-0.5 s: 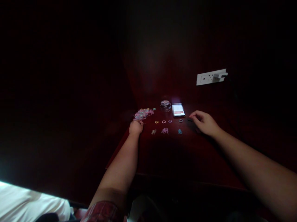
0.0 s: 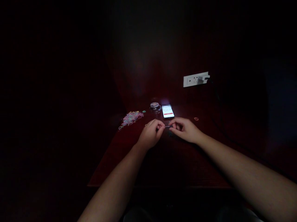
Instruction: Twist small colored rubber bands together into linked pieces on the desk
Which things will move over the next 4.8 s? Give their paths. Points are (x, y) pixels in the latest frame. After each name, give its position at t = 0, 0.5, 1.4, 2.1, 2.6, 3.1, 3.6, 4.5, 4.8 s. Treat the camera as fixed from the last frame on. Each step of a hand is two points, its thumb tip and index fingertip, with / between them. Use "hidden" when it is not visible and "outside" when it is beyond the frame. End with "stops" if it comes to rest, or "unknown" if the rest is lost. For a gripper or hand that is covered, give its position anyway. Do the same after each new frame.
purple rubber band: (167, 126) (167, 128) (155, 132) hidden hidden hidden hidden hidden hidden
pink rubber band: hidden hidden hidden hidden hidden (160, 120) (169, 126) stops
left hand: (163, 127)/(163, 127) (164, 128)/(164, 128) (155, 131)/(155, 132) (118, 137)/(118, 132) (121, 134)/(122, 133) (159, 120)/(156, 118) (169, 127)/(166, 126) (167, 126)/(162, 126) (168, 127)/(162, 128)
right hand: (170, 129)/(169, 127) (170, 129)/(170, 130) (174, 128)/(172, 127) (174, 125)/(172, 126) (176, 123)/(173, 124) (173, 126)/(170, 126) stops

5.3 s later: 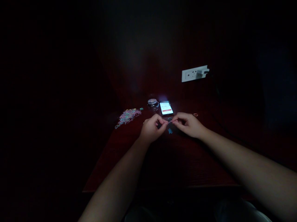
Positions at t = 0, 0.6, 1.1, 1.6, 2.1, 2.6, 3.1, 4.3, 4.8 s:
pink rubber band: (170, 122) (170, 124) (171, 126) (171, 126) (186, 124) (189, 126) (188, 127) hidden hidden
left hand: (167, 124)/(163, 125) (168, 125)/(164, 126) (169, 127)/(166, 127) (168, 126)/(166, 126) (167, 126)/(164, 126) (167, 127)/(164, 126) (167, 127)/(164, 126) (152, 129)/(149, 133) (148, 127)/(149, 126)
right hand: (173, 123)/(172, 124) (172, 124)/(172, 125) (173, 126)/(173, 127) (174, 126)/(174, 127) (186, 123)/(188, 124) (191, 125)/(190, 127) (192, 127)/(191, 128) (174, 123)/(175, 123) (175, 122)/(176, 123)

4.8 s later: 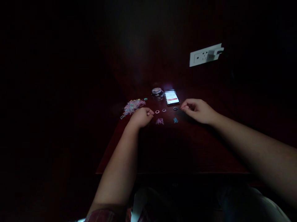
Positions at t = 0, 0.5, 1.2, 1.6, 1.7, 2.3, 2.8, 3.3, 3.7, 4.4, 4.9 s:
left hand: (152, 116)/(154, 116) (164, 124)/(162, 119) (162, 125)/(160, 118) (166, 122)/(162, 117) (165, 122)/(162, 118) (157, 120)/(157, 116) (160, 123)/(159, 117) (163, 124)/(165, 116) (164, 120)/(166, 118) (140, 115)/(136, 113) (130, 110)/(130, 107)

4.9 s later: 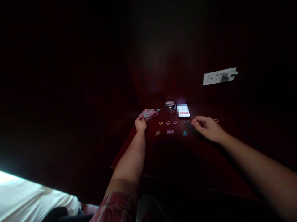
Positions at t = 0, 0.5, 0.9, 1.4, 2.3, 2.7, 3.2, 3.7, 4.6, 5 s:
blue rubber band: hidden hidden hidden hidden hidden hidden hidden hidden (149, 118) (180, 126)
left hand: (144, 118)/(144, 116) (148, 120)/(148, 117) (149, 119)/(148, 116) (144, 119)/(144, 114) (146, 121)/(147, 119) (149, 124)/(148, 125) (150, 123)/(151, 123) (145, 122)/(144, 123) (149, 117)/(150, 119) (176, 126)/(176, 128)
right hand: (192, 125)/(193, 127) (191, 125)/(194, 128) (191, 124)/(194, 128) (192, 124)/(195, 127) (192, 124)/(194, 127) (191, 124)/(194, 127) (191, 124)/(194, 127) (192, 124)/(194, 127) (190, 127)/(192, 129) (183, 131)/(182, 128)

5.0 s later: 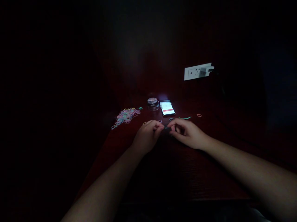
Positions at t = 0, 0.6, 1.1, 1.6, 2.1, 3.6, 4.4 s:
blue rubber band: (166, 128) (168, 131) (174, 123) (174, 123) (172, 127) (170, 124) (171, 124)
left hand: (162, 128)/(162, 129) (165, 130)/(166, 132) (124, 126)/(123, 125) (175, 126)/(174, 122) (171, 129)/(172, 127) (165, 123)/(166, 124) (164, 123)/(164, 124)
right hand: (170, 133)/(168, 129) (170, 133)/(171, 134) (177, 126)/(177, 126) (174, 126)/(175, 128) (174, 128)/(173, 128) (176, 123)/(176, 126) (177, 126)/(177, 127)

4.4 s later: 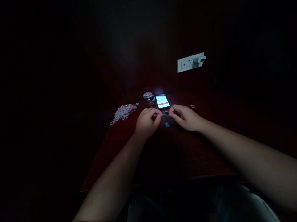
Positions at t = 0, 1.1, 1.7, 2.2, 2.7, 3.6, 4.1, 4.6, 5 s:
blue rubber band: (166, 115) (169, 121) (171, 123) stops
left hand: (159, 114)/(160, 116) (164, 127)/(167, 126) (166, 130)/(170, 127) (166, 130)/(169, 127) (168, 130)/(172, 126) (167, 129)/(172, 126) (165, 127)/(171, 126) (165, 127)/(171, 126) (159, 123)/(167, 125)
right hand: (171, 116)/(172, 117) (173, 120)/(175, 121) (173, 123)/(174, 124) (176, 121)/(176, 123) (175, 121)/(173, 123) (176, 121)/(175, 123) (176, 120)/(175, 121) (175, 120)/(175, 122) (175, 118)/(176, 119)

